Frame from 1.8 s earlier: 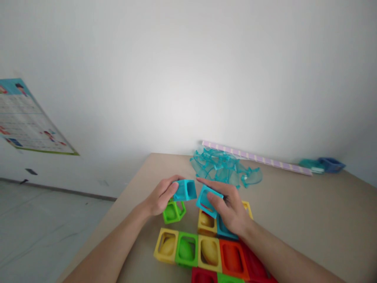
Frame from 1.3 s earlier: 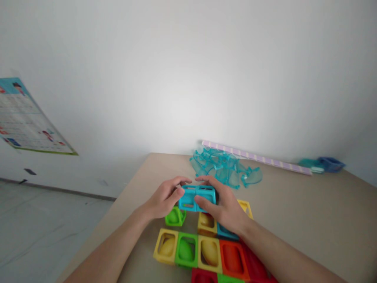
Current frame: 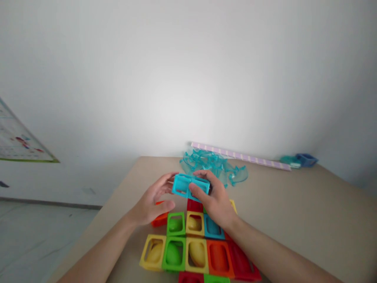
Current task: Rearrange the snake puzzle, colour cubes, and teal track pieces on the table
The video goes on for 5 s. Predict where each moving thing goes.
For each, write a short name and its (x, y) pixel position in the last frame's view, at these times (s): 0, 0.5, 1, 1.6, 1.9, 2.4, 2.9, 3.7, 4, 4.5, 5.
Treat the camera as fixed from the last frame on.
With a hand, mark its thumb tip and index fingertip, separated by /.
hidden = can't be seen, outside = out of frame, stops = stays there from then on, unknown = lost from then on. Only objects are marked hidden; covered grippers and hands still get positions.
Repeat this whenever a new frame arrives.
blue cube: (182, 186) (173, 195) (172, 190) (173, 196) (173, 196) (172, 195) (171, 193) (168, 190) (167, 188) stops
blue cube: (200, 189) (193, 190) (189, 189) (190, 199) (189, 197) (189, 196) (188, 194) (185, 192) (183, 189) stops
blue cube: (214, 227) (214, 227) (200, 225) (198, 228) (198, 228) (198, 228) (197, 228) (199, 232) (198, 231) (186, 237) (188, 232)
green cube: (176, 224) (176, 224) (165, 220) (162, 221) (162, 221) (162, 221) (162, 221) (162, 221) (162, 221) (154, 222) (153, 223)
green cube: (174, 254) (174, 254) (160, 244) (155, 246) (155, 246) (155, 246) (155, 246) (155, 246) (155, 246) (152, 258) (152, 257)
green cube: (217, 279) (217, 279) (196, 275) (183, 276) (183, 276) (183, 276) (183, 276) hidden hidden hidden hidden
green cube: (209, 205) (209, 205) (198, 202) (203, 203) (202, 208) (206, 209) hidden hidden hidden (196, 218) (196, 218)
yellow cube: (153, 252) (153, 252) (141, 242) (137, 242) stops
yellow cube: (197, 255) (197, 255) (180, 248) (174, 252) (174, 252) (174, 252) (174, 252) (174, 252) (174, 252) (172, 267) (170, 265)
yellow cube: (195, 223) (195, 223) (182, 221) (178, 223) (178, 223) (178, 223) (178, 223) (178, 223) (178, 223) (169, 229) (169, 231)
yellow cube: (233, 207) (225, 204) (217, 200) hidden hidden hidden hidden hidden hidden (209, 202) (209, 202)
orange cube: (220, 258) (220, 258) (201, 253) (194, 259) (194, 259) (194, 259) (194, 259) (194, 259) (194, 259) (189, 272) (193, 270)
red cube: (195, 206) (195, 206) (184, 205) (182, 207) (181, 208) (181, 208) (181, 208) (181, 208) (181, 208) (176, 208) (173, 212)
red cube: (244, 263) (244, 263) (225, 262) (220, 263) (220, 263) (220, 263) (220, 263) (220, 263) (220, 263) hidden hidden
red cube: (191, 278) (191, 278) (171, 274) (163, 274) (163, 274) (163, 274) (163, 274) (163, 274) (163, 274) hidden hidden
left hand: (176, 199)/(177, 173) (176, 196)/(175, 183) (173, 188)/(174, 185) (174, 192)/(174, 192) (173, 191)/(173, 192) (173, 190)/(173, 191) (172, 188)/(172, 189) (170, 184)/(171, 186) (167, 183)/(168, 185) stops
right hand: (191, 184)/(194, 175) (228, 246)/(224, 234) (203, 246)/(197, 232) (219, 247)/(206, 224) (215, 250)/(207, 218) (213, 249)/(212, 222) (201, 247)/(201, 230) (200, 244)/(211, 225) (198, 237)/(208, 223) (181, 246)/(189, 243) (187, 228)/(196, 236)

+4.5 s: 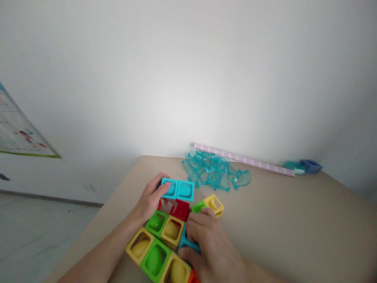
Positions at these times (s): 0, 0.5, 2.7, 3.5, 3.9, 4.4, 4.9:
blue cube: (169, 189) (169, 188) (169, 187) (163, 184) (166, 190) stops
blue cube: (186, 191) (186, 190) (185, 187) (180, 183) (184, 194) (186, 196) (185, 192)
blue cube: (190, 240) (193, 236) hidden (198, 183) (203, 195) (206, 199) (204, 196)
left hand: (171, 183)/(170, 185) (170, 183)/(171, 184) (170, 181)/(171, 183) (166, 178)/(166, 178) (176, 209)/(174, 182) (178, 209)/(173, 187) (178, 205)/(175, 182)
right hand: (184, 248)/(192, 247) (191, 231)/(201, 239) outside (198, 194)/(205, 181) (192, 209)/(197, 191) (193, 212)/(198, 197) (197, 208)/(198, 181)

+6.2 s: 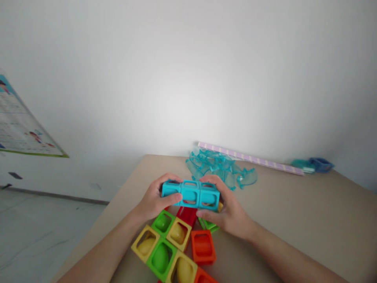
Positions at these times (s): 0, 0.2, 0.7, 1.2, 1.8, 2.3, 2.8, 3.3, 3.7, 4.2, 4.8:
blue cube: (171, 191) (171, 192) (172, 195) (172, 194) (171, 195) (172, 196) (174, 192) (174, 191) (174, 192) (194, 181) (286, 201)
blue cube: (190, 194) (190, 195) (190, 197) (191, 197) (191, 198) (191, 197) (193, 195) (193, 194) (193, 194) (214, 180) (307, 207)
blue cube: (209, 197) (210, 198) (210, 199) (210, 200) (211, 200) (212, 199) (212, 196) (212, 195) (211, 196) (237, 179) (330, 213)
left hand: (181, 195)/(180, 184) (182, 205)/(181, 181) (183, 212)/(182, 186) (182, 212)/(182, 187) (181, 212)/(181, 187) (182, 212)/(180, 187) (184, 208)/(181, 182) (184, 207)/(181, 177) (185, 207)/(182, 184) (182, 201)/(180, 173) (181, 197)/(185, 184)
right hand: (200, 211)/(202, 183) (200, 209)/(203, 186) (199, 211)/(202, 188) (200, 211)/(202, 189) (200, 212)/(203, 190) (200, 213)/(203, 189) (201, 205)/(206, 183) (201, 203)/(204, 184) (200, 207)/(199, 186) (220, 182)/(221, 170) (313, 210)/(298, 194)

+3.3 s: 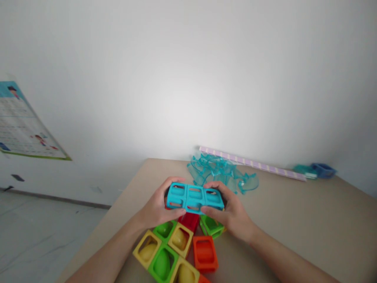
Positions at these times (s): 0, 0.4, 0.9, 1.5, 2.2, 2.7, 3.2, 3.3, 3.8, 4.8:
blue cube: (177, 196) (176, 197) (197, 186) (288, 208) (301, 206) stops
blue cube: (195, 199) (195, 199) (216, 186) (310, 213) (326, 213) stops
blue cube: (214, 200) (213, 202) (238, 185) (332, 220) (353, 220) stops
green cube: (165, 230) (165, 230) (165, 230) (165, 230) (163, 232) (163, 233) (162, 232) (162, 233) (161, 230) (160, 219)
green cube: (163, 264) (163, 264) (163, 264) (163, 264) (164, 267) (169, 244) stops
green cube: (211, 226) (211, 226) (211, 226) (211, 226) (211, 226) (203, 220) (201, 213) (199, 213) (195, 204) (195, 204)
yellow cube: (186, 274) (186, 274) (186, 274) (186, 274) (187, 281) (189, 248) stops
yellow cube: (181, 239) (181, 239) (181, 239) (181, 239) (181, 243) (178, 234) (178, 226) (178, 229) (178, 225) (177, 218)
yellow cube: (225, 215) (225, 215) (225, 215) (225, 215) (226, 219) (220, 222) (218, 221) (216, 221) (211, 209) (211, 209)
orange cube: (204, 280) (204, 280) (204, 280) (204, 280) outside outside outside outside outside (211, 253)
orange cube: (206, 253) (206, 253) (206, 253) (206, 253) (206, 253) (199, 246) (198, 234) (197, 235) (196, 228) (195, 222)
red cube: (190, 222) (190, 222) (190, 222) (190, 222) (190, 221) (186, 212) (183, 206) (184, 208) (183, 204) (180, 200)
left hand: (186, 212)/(183, 182) (186, 212)/(183, 189) (184, 206)/(182, 178) (183, 202)/(187, 189) (190, 226)/(199, 217) (184, 203)/(192, 207) (178, 200)/(188, 203) (179, 201)/(191, 204) (177, 199)/(190, 198) (165, 190)/(174, 191)
right hand: (203, 208)/(206, 189) (201, 212)/(201, 191) (222, 188)/(223, 175) (316, 217)/(300, 200) (237, 234)/(222, 209) (220, 231)/(210, 212) (219, 232)/(210, 212) (218, 231)/(209, 211) outside/(202, 280) (235, 246)/(215, 229)

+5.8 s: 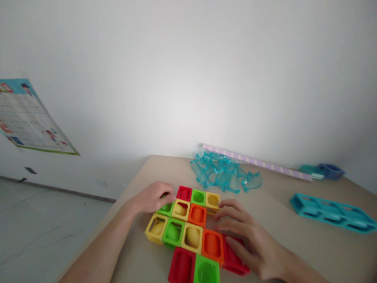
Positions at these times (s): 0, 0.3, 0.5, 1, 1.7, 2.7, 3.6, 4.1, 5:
green cube: (166, 208) (165, 207) (164, 208) (167, 200) (164, 186) (182, 199) (182, 198) (181, 193) (180, 186)
green cube: (173, 233) (173, 233) (173, 233) (173, 233) (173, 233) (168, 243) (166, 247) (163, 251) (196, 195)
orange cube: (213, 244) (213, 244) (213, 244) (213, 244) (213, 244) (213, 244) (213, 244) (211, 233) (207, 239)
red cube: (236, 256) (236, 256) (236, 256) (236, 256) (236, 256) (236, 256) (236, 256) (225, 236) (218, 233)
left hand: (176, 197)/(165, 202) (176, 195)/(163, 201) (176, 196)/(164, 203) (173, 184)/(165, 194) (168, 173)/(168, 178) (180, 178)/(179, 191) (180, 179)/(177, 191) (176, 176)/(178, 187) (189, 194)/(184, 182)
right hand: (230, 240)/(218, 237) (230, 240)/(219, 238) (230, 240)/(220, 240) (228, 240)/(219, 240) (230, 238)/(214, 233) (161, 254)/(167, 226) (168, 252)/(172, 248) (165, 248)/(180, 244) (194, 192)/(198, 183)

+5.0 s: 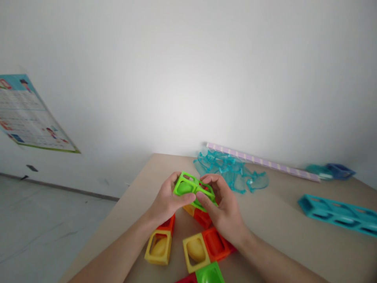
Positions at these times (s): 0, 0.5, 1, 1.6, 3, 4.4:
green cube: (186, 186) (185, 193) (179, 187) (178, 187) (189, 195) (179, 188)
green cube: (204, 197) (205, 195) (198, 190) (198, 190) (208, 198) (197, 185)
green cube: (210, 274) (210, 274) (200, 280) (176, 279) hidden (219, 176)
yellow cube: (196, 252) (196, 252) (195, 252) (182, 244) hidden (185, 229)
orange cube: (216, 244) (216, 244) (212, 234) (206, 242) hidden (204, 240)
red cube: (230, 244) (230, 244) (234, 234) (229, 254) hidden (226, 254)
red cube: (187, 279) (187, 279) (186, 282) (162, 272) hidden (169, 255)
left hand: (196, 195)/(190, 182) (195, 200)/(191, 186) (190, 188)/(186, 178) (188, 189)/(186, 178) (198, 193)/(198, 191) (187, 184)/(185, 182)
right hand: (201, 193)/(205, 184) (202, 195)/(202, 175) (202, 262)/(207, 264) (179, 265)/(184, 268) unknown

